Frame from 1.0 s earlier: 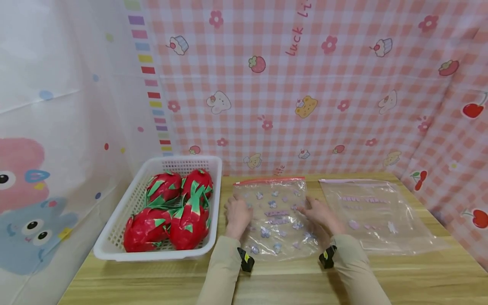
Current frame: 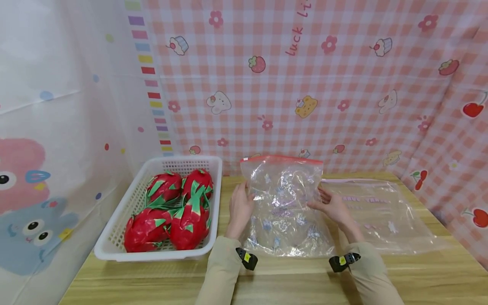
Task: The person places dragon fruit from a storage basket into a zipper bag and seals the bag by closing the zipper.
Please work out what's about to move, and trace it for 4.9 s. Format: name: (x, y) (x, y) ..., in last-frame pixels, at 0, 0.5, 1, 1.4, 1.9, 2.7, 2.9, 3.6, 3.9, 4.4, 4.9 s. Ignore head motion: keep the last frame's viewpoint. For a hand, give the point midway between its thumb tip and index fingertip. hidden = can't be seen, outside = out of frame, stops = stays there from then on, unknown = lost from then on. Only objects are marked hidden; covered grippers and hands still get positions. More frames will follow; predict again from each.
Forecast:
clear zipper bag with red seal: (286, 205) (289, 192) (288, 188) (286, 190) (286, 192) (291, 199) (293, 201) (290, 200) (292, 194) (295, 190) (293, 186)
left hand: (250, 186) (251, 175) (247, 170) (256, 152) (261, 153) (265, 162) (260, 154) (257, 159) (255, 160) (258, 163) (259, 178)
right hand: (309, 192) (318, 182) (318, 182) (316, 186) (318, 193) (293, 157) (292, 158) (285, 158) (289, 154) (285, 158) (296, 150)

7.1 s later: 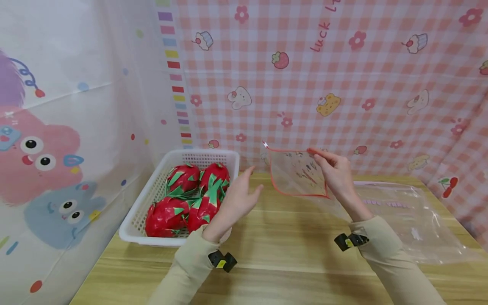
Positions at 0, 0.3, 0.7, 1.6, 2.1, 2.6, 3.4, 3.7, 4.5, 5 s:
red dragon fruit: (204, 214) (204, 214) (204, 214) (207, 217) (208, 216) (210, 211) (225, 197) (233, 196) (257, 205) (265, 209)
left hand: (256, 174) (237, 186) (224, 194) (218, 200) (217, 200) (221, 193) (227, 177) (233, 176) (252, 179) (261, 180)
right hand: (308, 151) (306, 152) (307, 153) (307, 153) (308, 153) (309, 153) (308, 152) (307, 152) (303, 154) (298, 156)

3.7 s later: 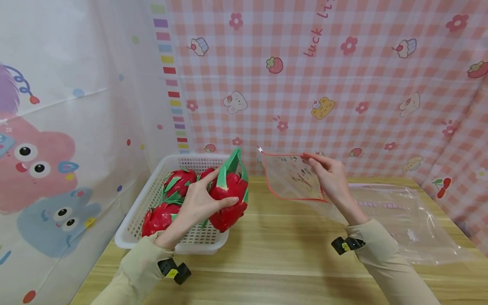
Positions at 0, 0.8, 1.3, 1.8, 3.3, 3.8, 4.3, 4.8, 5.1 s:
clear zipper bag with red seal: (300, 183) (296, 184) (295, 186) (295, 190) (296, 196) (297, 193) (297, 193) (300, 198) (301, 199)
red dragon fruit: (227, 199) (251, 206) (260, 209) (262, 217) (266, 190) (267, 182) (272, 174) (281, 178) (282, 180)
left hand: (229, 180) (248, 182) (257, 183) (261, 190) (252, 166) (250, 162) (259, 160) (274, 171) (277, 174)
right hand: (302, 155) (298, 157) (293, 158) (292, 159) (284, 176) (289, 169) (290, 165) (294, 159) (294, 156)

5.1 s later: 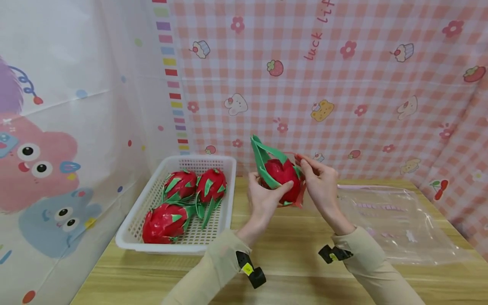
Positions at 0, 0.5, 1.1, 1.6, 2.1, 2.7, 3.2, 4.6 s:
clear zipper bag with red seal: (301, 200) (303, 214) (305, 216) (303, 215) (298, 211) (294, 201) (296, 196) (296, 194)
red dragon fruit: (283, 180) (292, 194) (296, 203) (296, 206) (297, 216) (292, 216) (296, 212) (292, 215)
left hand: (278, 175) (285, 181) (292, 190) (291, 189) (281, 189) (273, 196) (260, 198) (261, 165)
right hand: (294, 157) (291, 160) (291, 159) (295, 159) (289, 163) (301, 157) (308, 154) (321, 147)

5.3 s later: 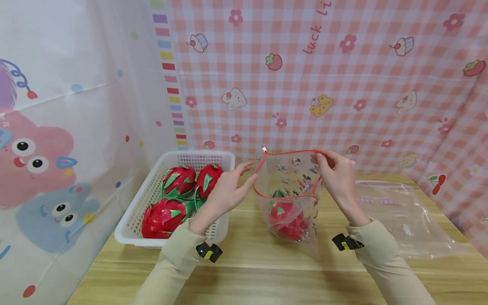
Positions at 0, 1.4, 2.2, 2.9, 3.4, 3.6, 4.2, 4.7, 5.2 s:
red dragon fruit: (163, 219) (167, 218) (167, 218) (164, 211) (177, 200) (183, 194) (195, 190) (211, 178) (238, 167)
left hand: (254, 168) (184, 212) (183, 211) (182, 201) (193, 191) (195, 186) (203, 172) (212, 160) (239, 151)

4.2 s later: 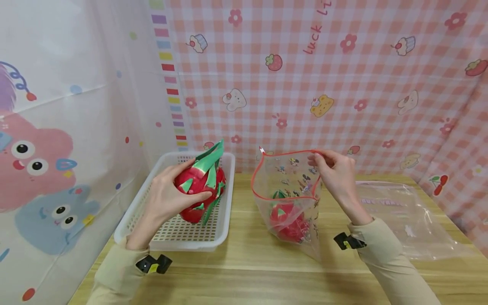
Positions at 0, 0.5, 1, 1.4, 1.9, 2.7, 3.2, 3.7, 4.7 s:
clear zipper bag with red seal: (289, 202) (288, 201) (289, 201) (290, 202) (294, 204) (301, 211) (295, 203) (295, 192) (295, 194)
red dragon fruit: (288, 221) (288, 221) (288, 221) (288, 221) (288, 221) (288, 221) (288, 221) (296, 220) (303, 206)
red dragon fruit: (194, 191) (210, 179) (238, 168) (256, 159) (282, 164) (290, 184) (284, 187) (286, 180) (285, 200)
left hand: (203, 173) (212, 161) (239, 152) (256, 142) (275, 147) (287, 175) (262, 177) (258, 171) (263, 181)
right hand: (309, 152) (307, 151) (307, 151) (306, 151) (305, 152) (300, 151) (308, 148) (314, 138) (302, 158)

